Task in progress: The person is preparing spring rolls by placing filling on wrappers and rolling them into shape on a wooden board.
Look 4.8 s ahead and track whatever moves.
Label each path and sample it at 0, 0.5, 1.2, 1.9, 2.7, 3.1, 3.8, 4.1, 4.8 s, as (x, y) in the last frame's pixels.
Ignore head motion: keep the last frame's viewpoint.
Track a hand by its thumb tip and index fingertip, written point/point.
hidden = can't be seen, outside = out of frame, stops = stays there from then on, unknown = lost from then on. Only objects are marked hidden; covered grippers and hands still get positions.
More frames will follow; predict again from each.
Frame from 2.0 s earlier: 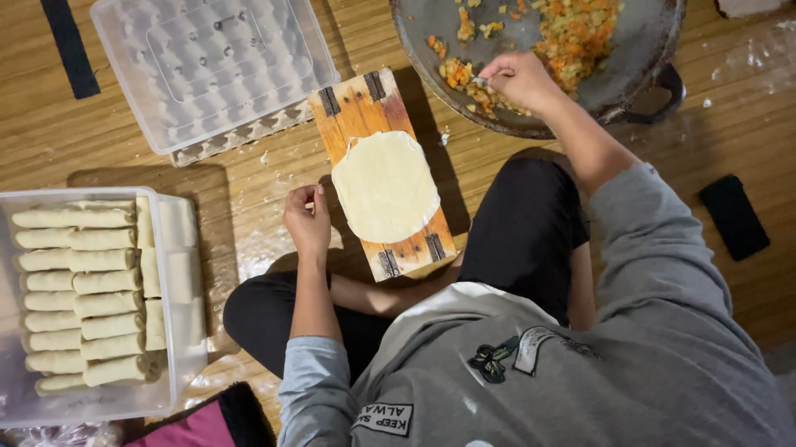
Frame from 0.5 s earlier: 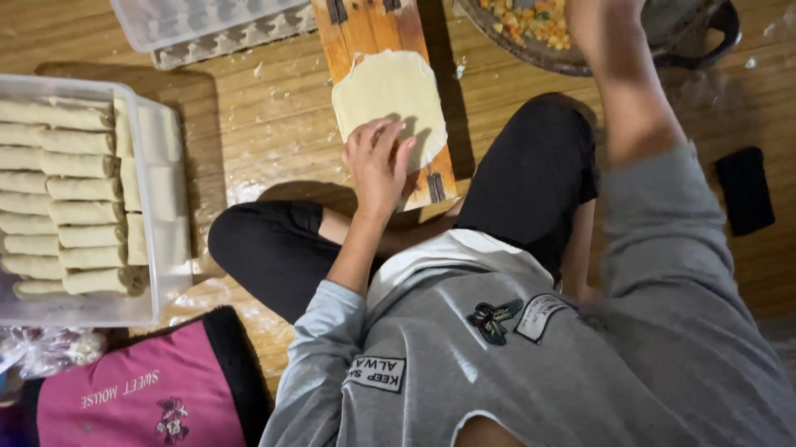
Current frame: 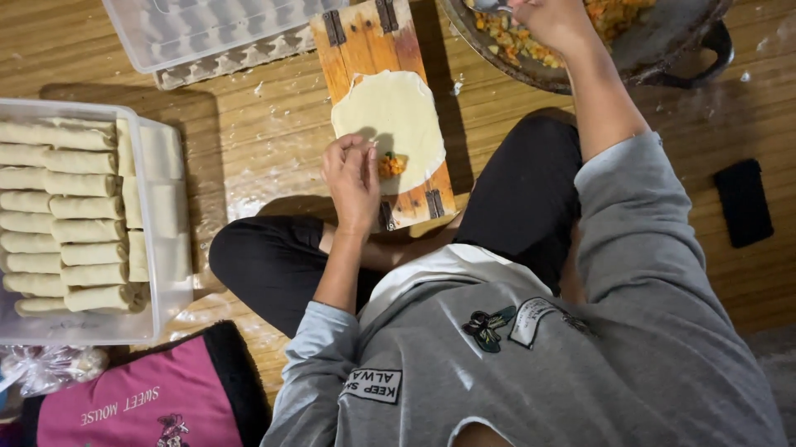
metal spoon: (490, 5) (455, 91) (505, 79) (557, 66) stops
left hand: (374, 154)/(371, 148) (347, 160)/(349, 149) (414, 165)/(411, 154) (388, 179)/(389, 152) (389, 162)/(385, 148) (369, 172)/(366, 175) (383, 199)/(382, 190) (392, 191)/(391, 192) (384, 179)/(377, 162)
right hand: (518, 8)/(514, 4) (497, 85)/(489, 84) (582, 61)/(606, 62) (401, 178)/(393, 147) (402, 167)/(398, 153) (409, 164)/(403, 154) (394, 161)/(396, 161) (415, 142)/(410, 139) (407, 171)/(405, 169)

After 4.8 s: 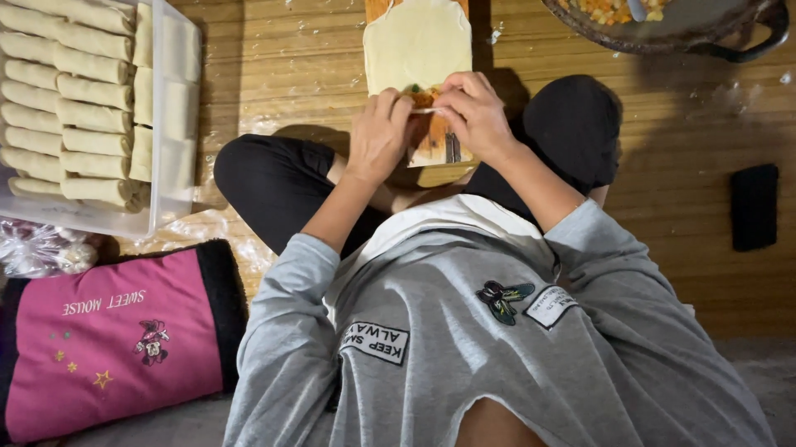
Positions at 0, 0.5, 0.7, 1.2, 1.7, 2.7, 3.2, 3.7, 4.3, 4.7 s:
spring roll wrapper with filling: (418, 56) (422, 48) (423, 44) (422, 45) (415, 41) (423, 40) (418, 42) (418, 44) (425, 44) (425, 45)
left hand: (412, 117)/(409, 95) (403, 92)/(397, 92) (406, 81)/(400, 79) (458, 134)/(445, 80) (460, 139)/(455, 90) (466, 137)/(455, 89) (464, 137)/(454, 89) (464, 137)/(454, 89) (464, 135)/(456, 90) (460, 127)/(451, 88)
right hand: (440, 111)/(439, 108) (446, 86)/(443, 79) (446, 81)/(447, 69) (453, 78)/(446, 60) (442, 55)/(427, 58) (468, 61)/(460, 56) (458, 75)/(453, 74) (455, 79)/(452, 76) outside (498, 104)/(508, 68)

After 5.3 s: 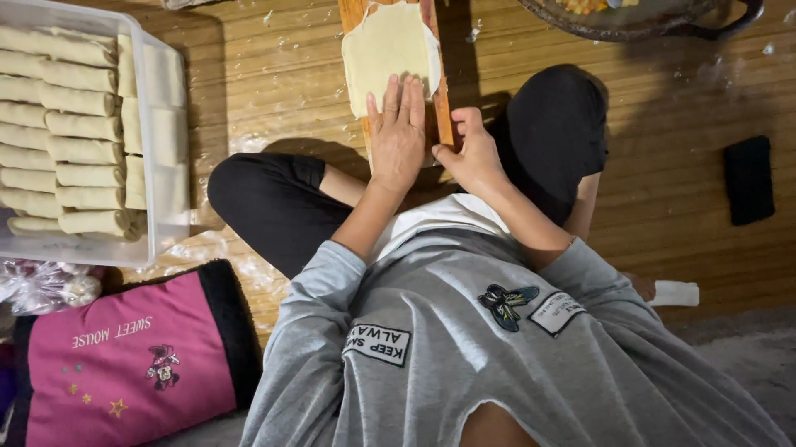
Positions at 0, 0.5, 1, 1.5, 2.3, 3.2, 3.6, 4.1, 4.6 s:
spring roll wrapper with filling: (391, 56) (386, 55) (379, 58) (372, 49) (377, 50) (387, 51) (384, 52) (389, 51) (394, 56)
left hand: (421, 123)/(415, 82) (412, 122)/(412, 83) (361, 114)/(362, 123) (362, 107)/(358, 105) (395, 107)/(383, 97) (376, 93)/(370, 73) (367, 75)/(363, 58) (377, 70)/(366, 31) (378, 71)/(354, 33)
right hand: (440, 152)/(454, 119) (435, 160)/(454, 121) (417, 114)/(412, 99) (371, 103)/(370, 109) (380, 57)/(373, 22) (387, 43)/(392, 47) (391, 46)/(393, 58) (398, 45)/(399, 56) (428, 72)/(424, 61)

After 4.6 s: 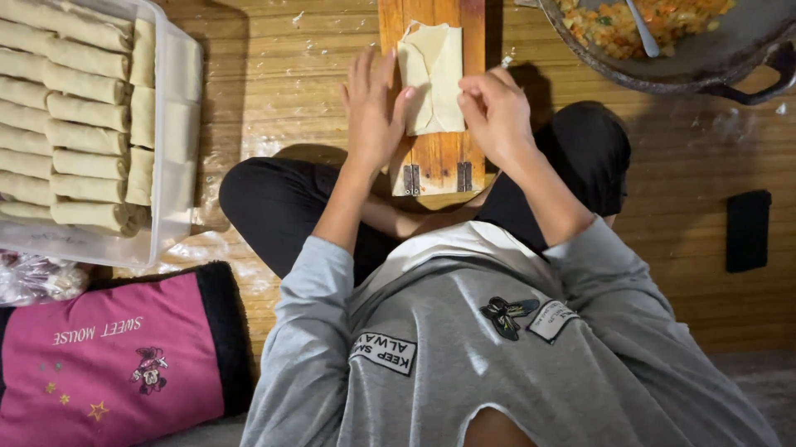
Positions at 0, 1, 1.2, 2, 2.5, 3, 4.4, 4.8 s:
spring roll wrapper with filling: (432, 79) (439, 70) (441, 66) (453, 55) (449, 31) (447, 23) (434, 86) (428, 148)
left hand: (414, 91)/(394, 54) (420, 100)/(434, 76) (430, 119)/(438, 90) (452, 85)/(449, 46) (429, 18)/(421, 0) (426, 48)/(428, 1) (421, 97)/(424, 59) (403, 94)/(396, 83)
right hand: (465, 98)/(462, 87) (464, 92)/(453, 86) (457, 100)/(460, 89) (461, 78)/(463, 58) (471, 13)/(466, 14) (457, 51)/(458, 10) (439, 102)/(430, 68) (443, 151)/(427, 133)

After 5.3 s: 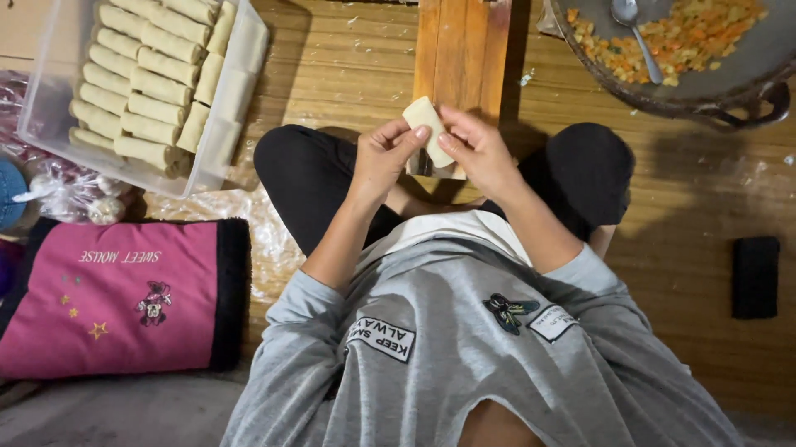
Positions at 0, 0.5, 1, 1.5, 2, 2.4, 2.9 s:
spring roll wrapper with filling: (429, 132) (372, 148) (44, 108) (160, 13) (185, 9) (170, 17) (170, 17)
hinged wooden board: (460, 75) (460, 75) (451, 65) (446, 66) (450, 55) (476, 64) (482, 90)
left hand: (425, 131)/(423, 120) (374, 144)/(364, 129) (72, 106)/(73, 102) (195, 38)/(185, 37) (188, 10)/(180, 7) outside outside
right hand: (437, 143)/(439, 110) (406, 173)/(402, 130) (407, 160)/(403, 132) (409, 151)/(404, 133) (406, 145)/(401, 125) (469, 102)/(479, 73) (505, 112)/(525, 88)

